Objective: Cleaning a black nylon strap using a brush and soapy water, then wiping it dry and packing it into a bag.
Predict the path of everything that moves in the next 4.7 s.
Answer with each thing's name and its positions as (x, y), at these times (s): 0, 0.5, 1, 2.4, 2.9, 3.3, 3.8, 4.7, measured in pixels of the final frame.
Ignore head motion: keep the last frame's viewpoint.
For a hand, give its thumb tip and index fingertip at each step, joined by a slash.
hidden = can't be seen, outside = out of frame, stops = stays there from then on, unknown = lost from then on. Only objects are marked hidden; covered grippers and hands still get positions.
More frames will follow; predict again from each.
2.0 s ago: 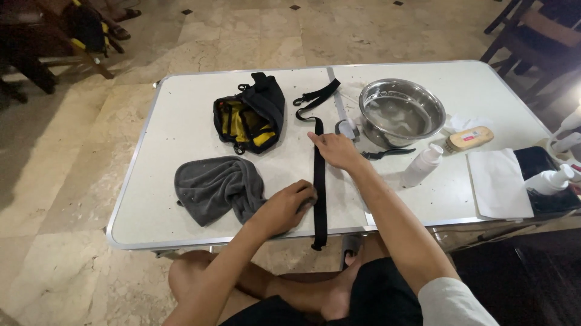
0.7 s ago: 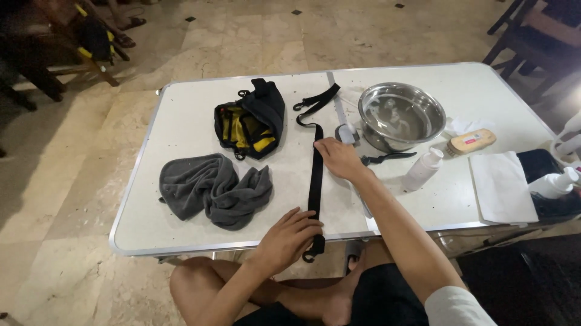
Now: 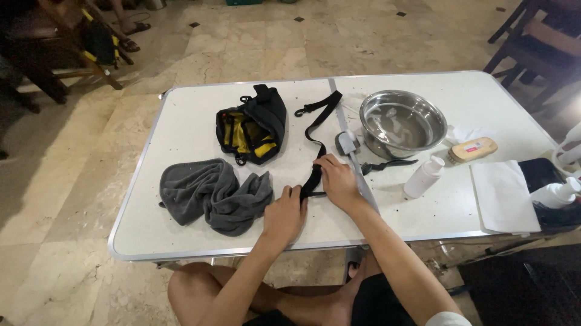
black nylon strap with hooks: (321, 152) (322, 145) (311, 151) (319, 147) (315, 131) (315, 122) (328, 144) (317, 153)
left hand: (306, 201)/(300, 190) (313, 222)/(305, 221) (310, 219)/(303, 218) (304, 215)/(304, 210) (306, 215)/(303, 210) (307, 216)/(303, 211) (306, 217)/(304, 212) (311, 223)/(311, 217)
right hand: (323, 169)/(314, 165) (318, 156)/(310, 153) (314, 138)/(307, 130) (315, 129)/(315, 116) (316, 63)/(311, 54) (316, 33)/(309, 26) (318, 104)/(317, 94) (306, 179)/(306, 167)

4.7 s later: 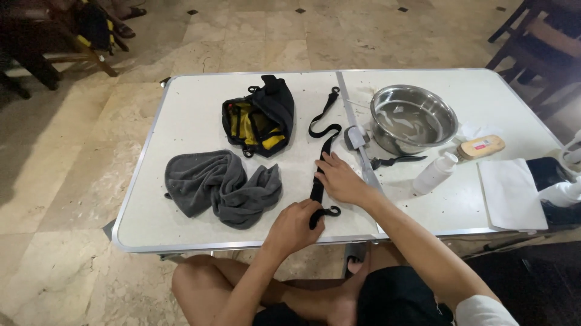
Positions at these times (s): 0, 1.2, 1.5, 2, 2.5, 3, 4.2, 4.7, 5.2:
black nylon strap with hooks: (327, 148) (325, 129) (323, 128) (329, 146) (330, 148) (329, 152) (333, 152) (322, 149) (322, 157)
small white soap bottle: (435, 174) (435, 174) (435, 174) (435, 174) (435, 174) (438, 173) (357, 173) (349, 172) (335, 157)
left hand: (321, 219)/(321, 212) (324, 221)/(322, 213) (324, 221)/(322, 212) (324, 224)/(322, 216) (332, 222)/(326, 203) (330, 213)/(318, 189) (308, 221)/(306, 204) (294, 216)/(289, 202) (293, 229)/(290, 212)
right hand: (315, 173)/(314, 161) (330, 38)/(323, 34) (322, 27)/(319, 25) (318, 115)/(319, 111) (322, 176)/(317, 160) (424, 172)/(460, 158) (356, 186)/(349, 154) (342, 181)/(338, 147) (333, 170)/(328, 141)

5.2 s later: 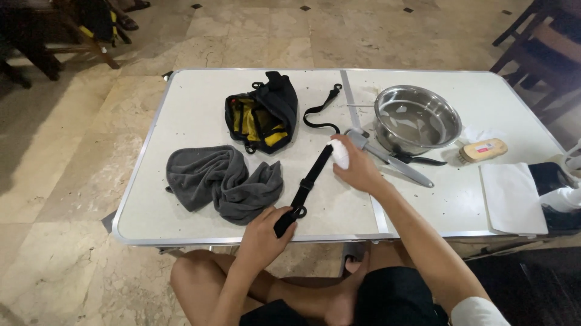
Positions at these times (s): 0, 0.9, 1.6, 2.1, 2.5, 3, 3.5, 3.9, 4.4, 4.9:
small white soap bottle: (340, 154) (331, 181) (326, 178) (324, 180) (332, 163) (330, 163) (339, 150) (338, 146) (365, 141) (445, 173)
left hand: (295, 225)/(292, 208) (302, 215)/(294, 204) (301, 216)/(294, 204) (301, 216)/(294, 203) (300, 217)/(294, 203) (301, 217)/(295, 203) (302, 217)/(294, 203) (301, 217)/(293, 203) (301, 218)/(295, 203) (309, 215)/(300, 204)
right hand: (336, 167)/(332, 138) (331, 193)/(323, 161) (329, 190)/(315, 160) (327, 193)/(311, 165) (336, 175)/(322, 151) (336, 172)/(321, 154) (344, 162)/(331, 139) (342, 160)/(332, 136) (353, 145)/(368, 118) (429, 165)/(467, 151)

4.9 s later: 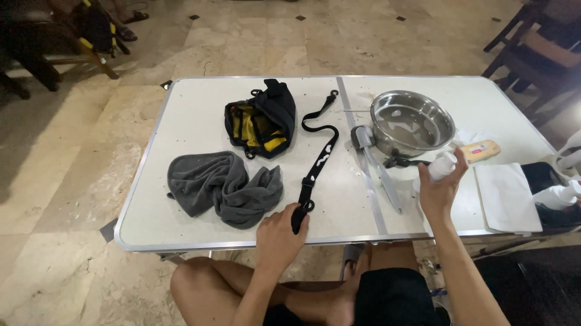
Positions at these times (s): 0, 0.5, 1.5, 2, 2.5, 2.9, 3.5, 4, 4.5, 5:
black nylon strap with hooks: (328, 150) (332, 150) (333, 150) (332, 151) (332, 152) (330, 157) (333, 154) (337, 151) stops
gray long-handled brush: (377, 165) (377, 165) (408, 127) (381, 155) (357, 163) (345, 160) (347, 172) (351, 190) stops
left hand: (307, 218)/(298, 207) (320, 219)/(310, 211) stops
right hand: (422, 166)/(458, 150) (380, 181)/(380, 160) (409, 148)/(418, 133) (392, 182)/(390, 166) (373, 178)/(366, 170) (358, 172)/(347, 163) (364, 184)/(358, 178) (366, 199)/(359, 197) (361, 202)/(348, 194) (360, 203)/(350, 193)

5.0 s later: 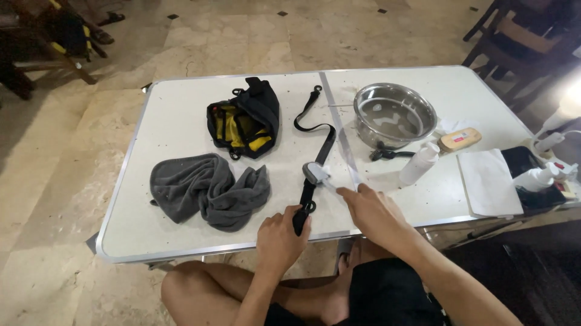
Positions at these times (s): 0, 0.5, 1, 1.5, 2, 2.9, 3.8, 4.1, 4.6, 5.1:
black nylon strap with hooks: (327, 148) (323, 153) (321, 155) (326, 154) (323, 148) (325, 146) (324, 151) (324, 149) (322, 150) (329, 136)
gray towel: (210, 190) (210, 190) (210, 190) (210, 190) (210, 190) (210, 190) (210, 190) (210, 190) (203, 190) (259, 196)
gray long-handled brush: (334, 188) (344, 149) (343, 163) (350, 170) (334, 184) (334, 183) (365, 135) (390, 128) stops
left hand: (310, 219)/(298, 207) (308, 220)/(298, 211) (308, 220)/(298, 210) (310, 220)/(299, 210) (308, 220)/(297, 210) (308, 221)/(297, 212) (308, 222)/(298, 213) (308, 222)/(297, 213) (303, 226)/(291, 226) (307, 224)/(292, 226)
right hand: (348, 200)/(338, 189) (349, 161)/(343, 161) (353, 168)/(346, 165) (365, 182)/(356, 174) (348, 190)/(343, 191) (350, 193)/(338, 188) (375, 153)/(370, 139) (391, 139)/(395, 128) (242, 200)/(234, 188) (318, 165)/(326, 152)

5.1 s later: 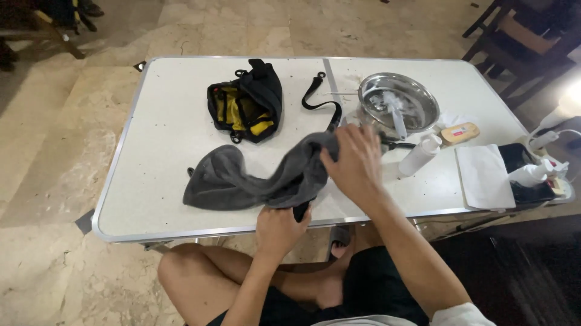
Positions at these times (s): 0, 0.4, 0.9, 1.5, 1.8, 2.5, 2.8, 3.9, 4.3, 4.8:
black nylon strap with hooks: (334, 122) (332, 133) (333, 136) (325, 120) (314, 163) (330, 134) (330, 137) (330, 139) (329, 141) (306, 170)
gray towel: (263, 179) (270, 181) (269, 179) (267, 175) (316, 131) (288, 161) (288, 161) (286, 165) (286, 163) (294, 149)
left hand: (308, 209)/(292, 211) (306, 207)/(292, 206) (285, 225)/(275, 214) (276, 231)/(267, 220) (291, 219)/(284, 206) (304, 199)/(290, 185) (303, 190)/(290, 181) (297, 193)/(292, 188) (296, 193)/(294, 194) (281, 182)/(288, 186)
right hand: (323, 151)/(333, 138) (313, 158)/(320, 152) (322, 153)/(321, 146) (319, 138)/(325, 136) (388, 85)/(383, 95) (301, 171)/(307, 155) (299, 167)/(307, 153) (297, 170)/(302, 160) (297, 169)/(302, 161) (311, 146)/(317, 139)

